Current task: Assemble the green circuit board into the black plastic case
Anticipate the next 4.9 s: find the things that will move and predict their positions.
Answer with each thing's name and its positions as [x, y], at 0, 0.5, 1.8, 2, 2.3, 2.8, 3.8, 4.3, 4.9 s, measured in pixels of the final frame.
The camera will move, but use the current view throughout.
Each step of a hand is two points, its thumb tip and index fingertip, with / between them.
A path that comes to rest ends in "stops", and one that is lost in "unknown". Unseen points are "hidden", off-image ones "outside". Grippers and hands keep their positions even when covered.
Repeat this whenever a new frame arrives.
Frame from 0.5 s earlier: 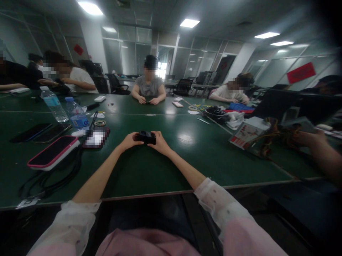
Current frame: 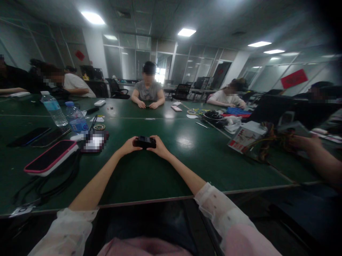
black plastic case: [147, 142] [146, 142] [147, 144] [147, 143] [147, 142] [145, 140] [165, 128] [161, 136] [161, 136]
right hand: [148, 149]/[150, 138] [148, 150]/[149, 139] [147, 148]/[148, 140] [147, 148]/[149, 140] [147, 147]/[148, 139] [149, 146]/[148, 137] [165, 132]/[171, 128] [162, 139]/[166, 133] [163, 134]/[173, 127]

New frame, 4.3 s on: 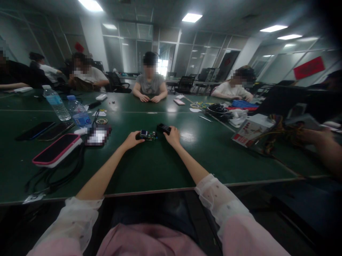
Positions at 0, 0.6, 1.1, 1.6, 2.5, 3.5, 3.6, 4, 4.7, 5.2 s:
black plastic case: [164, 129] [164, 129] [161, 125] [152, 131] [150, 134] [155, 128] [156, 127] [166, 124] stops
green circuit board: [148, 135] [148, 135] [148, 135] [147, 137] [148, 135] [150, 131] [150, 131] [152, 128] stops
right hand: [165, 133]/[169, 127] [165, 128]/[176, 120] [163, 130]/[167, 123] [154, 137]/[155, 127] [153, 139]/[152, 130] [158, 132]/[159, 124] [158, 131]/[161, 123] [168, 127]/[171, 121] [165, 127]/[163, 124] [162, 129]/[159, 126]

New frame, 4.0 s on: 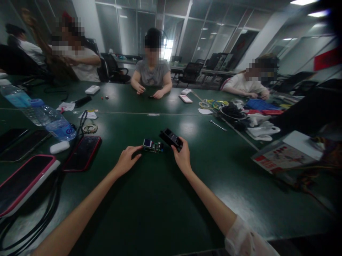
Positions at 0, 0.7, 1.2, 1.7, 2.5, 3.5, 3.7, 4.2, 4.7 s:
black plastic case: [172, 139] [169, 140] [169, 140] [169, 140] [171, 139] [155, 144] [153, 146] [154, 146] [153, 150]
right hand: [174, 145]/[179, 137] [170, 148]/[168, 142] [166, 151]/[163, 146] [165, 152]/[162, 146] [171, 145]/[178, 137] [160, 150]/[161, 138] [158, 152]/[159, 140] [158, 153]/[159, 141] [158, 155]/[158, 146]

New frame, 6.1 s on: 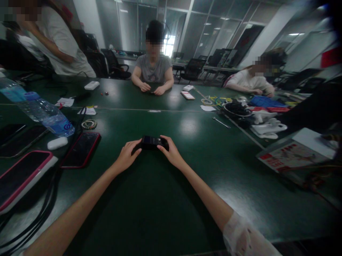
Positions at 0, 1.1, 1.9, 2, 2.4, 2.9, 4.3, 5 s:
black plastic case: [154, 142] [176, 133] [175, 136] [175, 136] [175, 135] [171, 131] [153, 149] [153, 148]
right hand: [159, 146]/[160, 136] [176, 139]/[183, 133] [175, 140]/[184, 131] [175, 140]/[183, 131] [176, 140]/[182, 133] [173, 139]/[180, 130] [156, 156]/[157, 143] [157, 155]/[158, 142]

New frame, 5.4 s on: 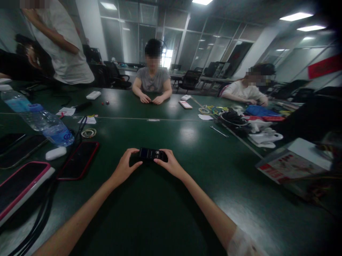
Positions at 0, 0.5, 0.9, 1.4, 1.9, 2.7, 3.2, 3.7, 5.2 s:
black plastic case: [152, 155] [154, 152] [154, 152] [170, 144] [168, 145] [168, 146] [167, 145] [155, 148] [152, 158]
left hand: [140, 162]/[139, 151] [138, 160]/[141, 151] [138, 159]/[139, 149] [137, 161]/[144, 155] [138, 163]/[145, 154] [139, 164]/[146, 154] [139, 163]/[146, 154] [139, 164]/[147, 155] [143, 165]/[140, 149]
right hand: [156, 161]/[158, 152] [158, 158]/[160, 146] [159, 158]/[160, 147] [172, 149]/[178, 142] [170, 151]/[176, 144] [170, 152]/[175, 143] [171, 150]/[175, 141] [161, 155]/[162, 142] [157, 164]/[157, 152]

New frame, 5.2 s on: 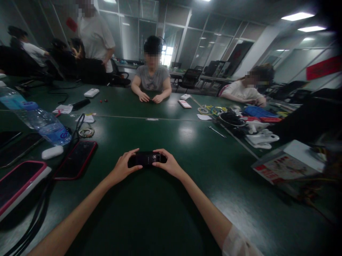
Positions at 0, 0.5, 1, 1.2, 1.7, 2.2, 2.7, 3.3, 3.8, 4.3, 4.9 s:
black plastic case: [150, 159] [150, 159] [150, 158] [150, 158] [150, 154] [150, 154] [151, 153] [151, 154] [151, 153] [150, 154] [154, 150]
left hand: [141, 166]/[138, 149] [139, 165]/[139, 151] [139, 162]/[137, 148] stops
right hand: [154, 165]/[155, 152] [154, 164]/[154, 152] [153, 164]/[154, 152] [153, 166]/[154, 151] [154, 162]/[156, 150] [155, 161]/[157, 149] [155, 160]/[157, 148] [155, 160]/[157, 147] [155, 160]/[157, 146] [156, 159]/[157, 146] [157, 157]/[160, 146]

